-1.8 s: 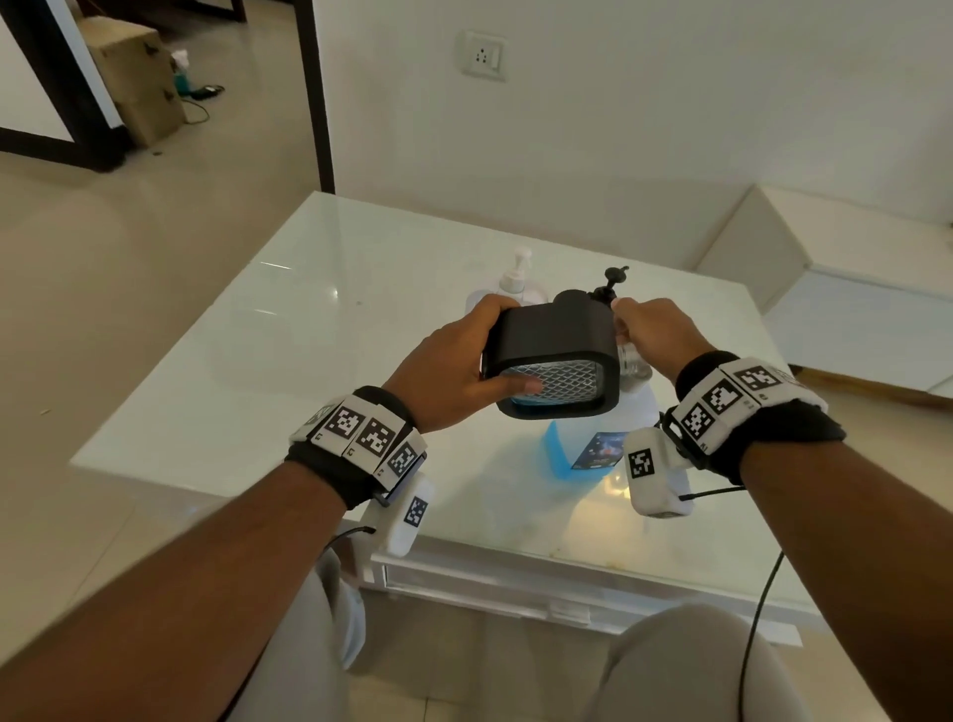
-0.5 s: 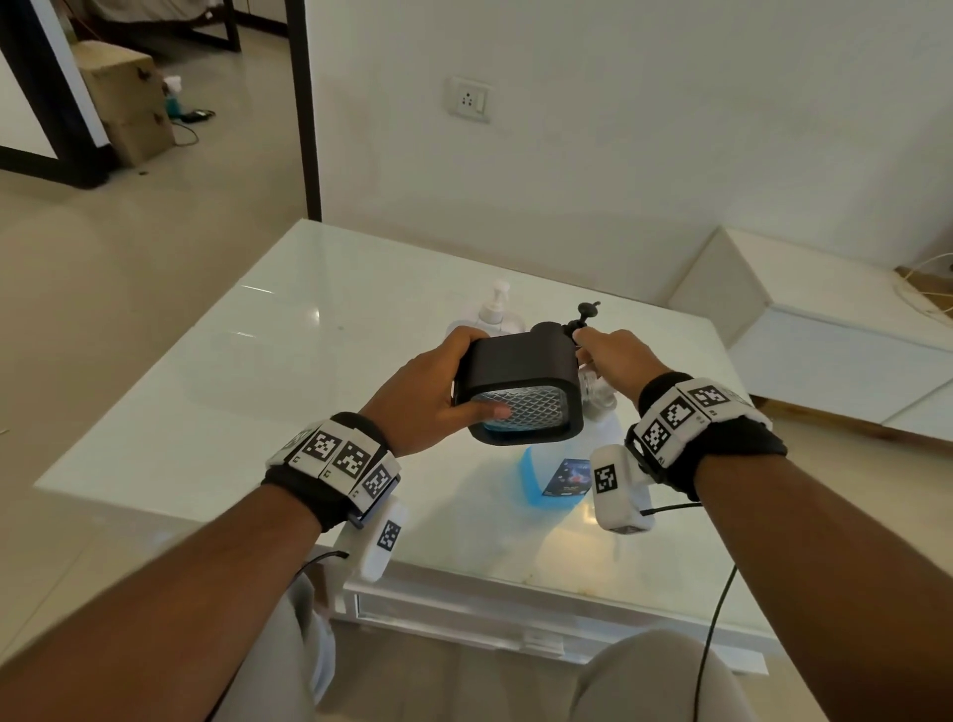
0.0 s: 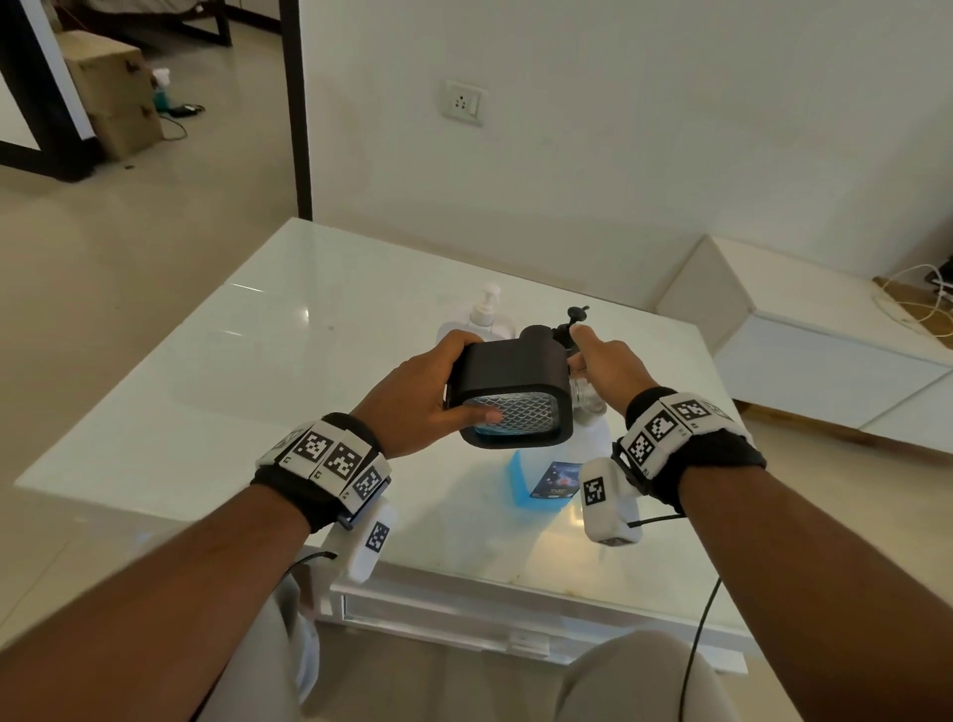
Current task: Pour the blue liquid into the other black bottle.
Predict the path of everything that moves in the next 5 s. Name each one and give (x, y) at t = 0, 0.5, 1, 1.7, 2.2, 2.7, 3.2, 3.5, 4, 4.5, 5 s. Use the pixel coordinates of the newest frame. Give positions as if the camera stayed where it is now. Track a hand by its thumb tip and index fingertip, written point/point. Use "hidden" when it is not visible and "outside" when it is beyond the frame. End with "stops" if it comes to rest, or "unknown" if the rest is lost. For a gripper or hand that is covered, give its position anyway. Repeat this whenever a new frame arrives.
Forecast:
right hand: (575, 325)/(562, 369) (576, 334)/(568, 370) (569, 341)/(569, 372) (569, 341)/(568, 362) (577, 348)/(567, 367) (572, 351)/(571, 371) (577, 339)/(563, 370) stops

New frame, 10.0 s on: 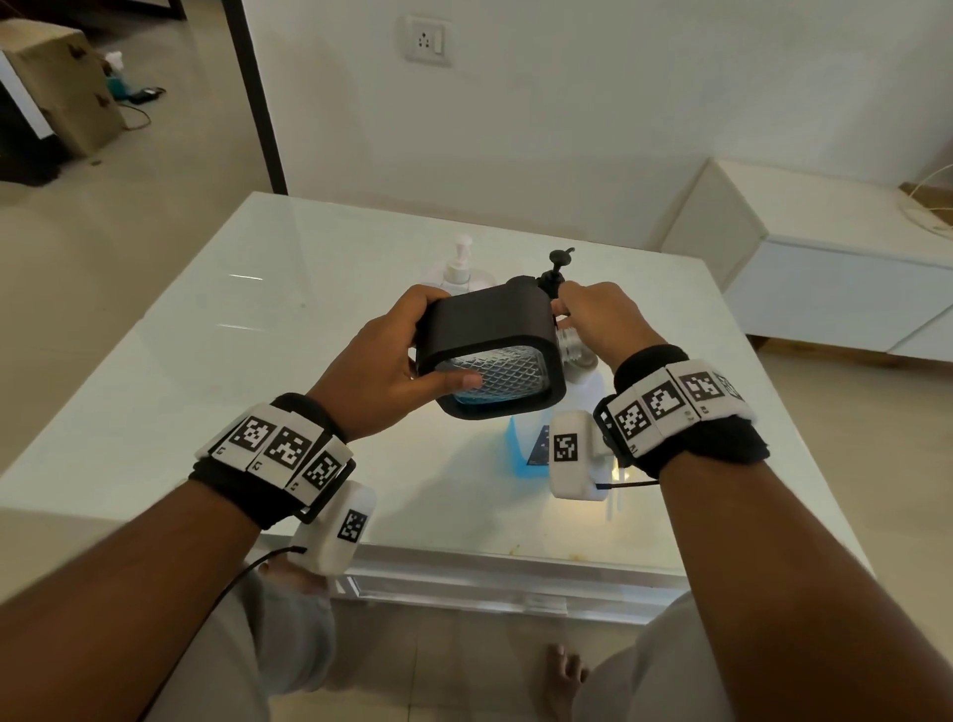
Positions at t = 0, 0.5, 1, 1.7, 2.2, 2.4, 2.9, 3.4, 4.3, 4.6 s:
right hand: (565, 291)/(549, 314) (564, 282)/(543, 307) (569, 283)/(545, 306) (573, 289)/(544, 312) (578, 275)/(548, 306) (576, 280)/(544, 307) (578, 276)/(548, 303) (570, 286)/(546, 313) (573, 298)/(557, 306) (575, 292)/(561, 325)

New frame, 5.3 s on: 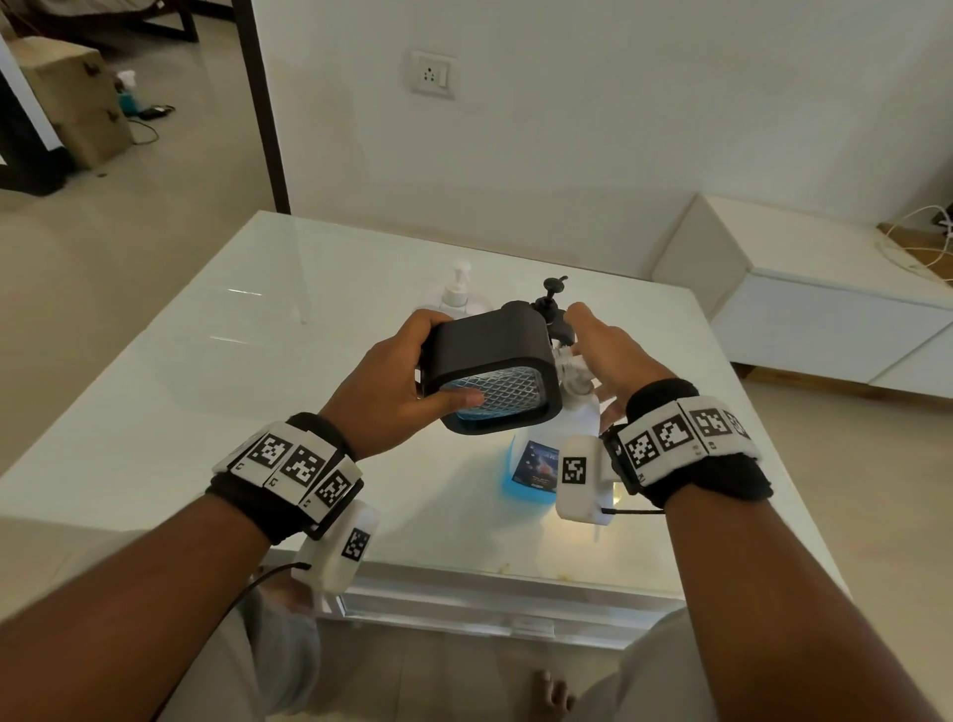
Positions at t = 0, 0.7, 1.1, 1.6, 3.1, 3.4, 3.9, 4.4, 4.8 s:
right hand: (569, 310)/(563, 343) (561, 320)/(550, 351) (559, 311)/(549, 348) (559, 315)/(550, 346) (561, 309)/(540, 345) (566, 309)/(541, 347) (570, 308)/(535, 346) (568, 326)/(532, 356) (571, 309)/(535, 349)

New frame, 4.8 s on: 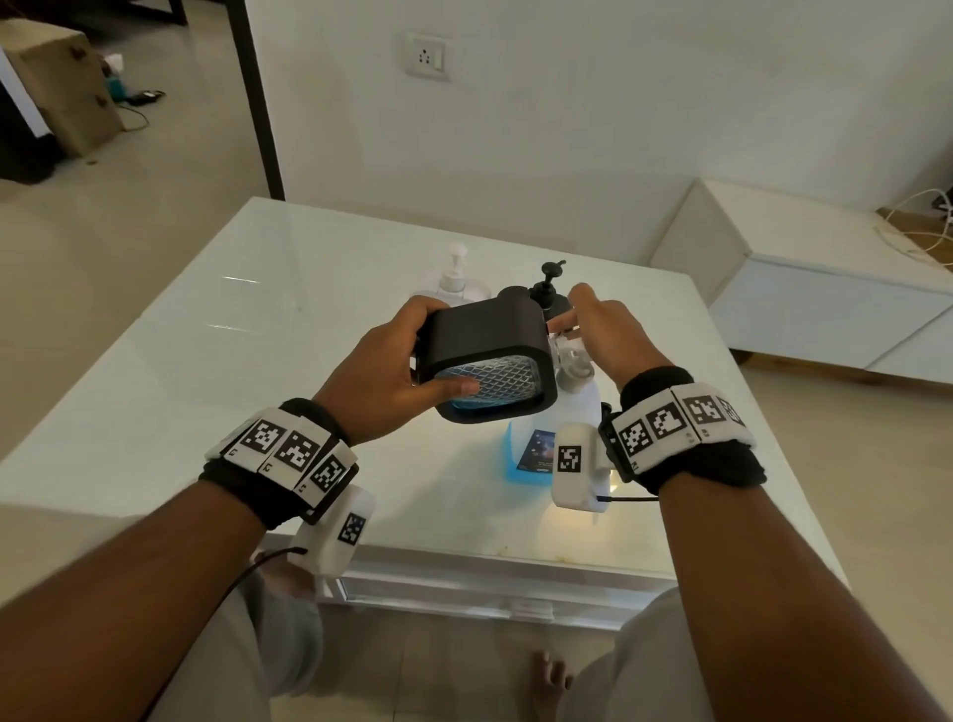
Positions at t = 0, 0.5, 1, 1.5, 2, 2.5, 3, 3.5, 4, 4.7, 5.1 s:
right hand: (570, 292)/(534, 332) (571, 312)/(544, 335) (568, 299)/(538, 335) (566, 309)/(542, 333) (564, 295)/(537, 325) (558, 299)/(532, 330) (567, 299)/(534, 329) (571, 297)/(538, 325) (565, 309)/(536, 329) (584, 308)/(555, 319) (582, 298)/(570, 327)

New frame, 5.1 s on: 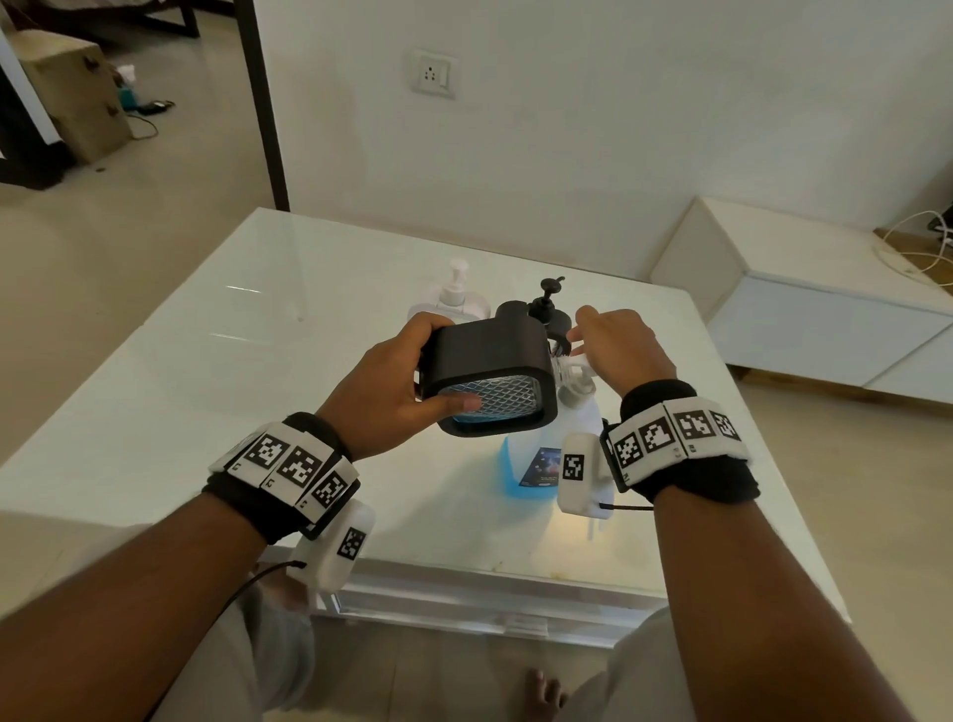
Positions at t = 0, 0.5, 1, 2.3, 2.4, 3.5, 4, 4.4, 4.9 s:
right hand: (579, 316)/(568, 343) (565, 321)/(545, 347) (569, 312)/(562, 335) (562, 306)/(542, 340) (562, 309)/(538, 342) (568, 311)/(544, 341) (557, 317)/(544, 342) (565, 306)/(548, 338) (552, 317)/(539, 345)

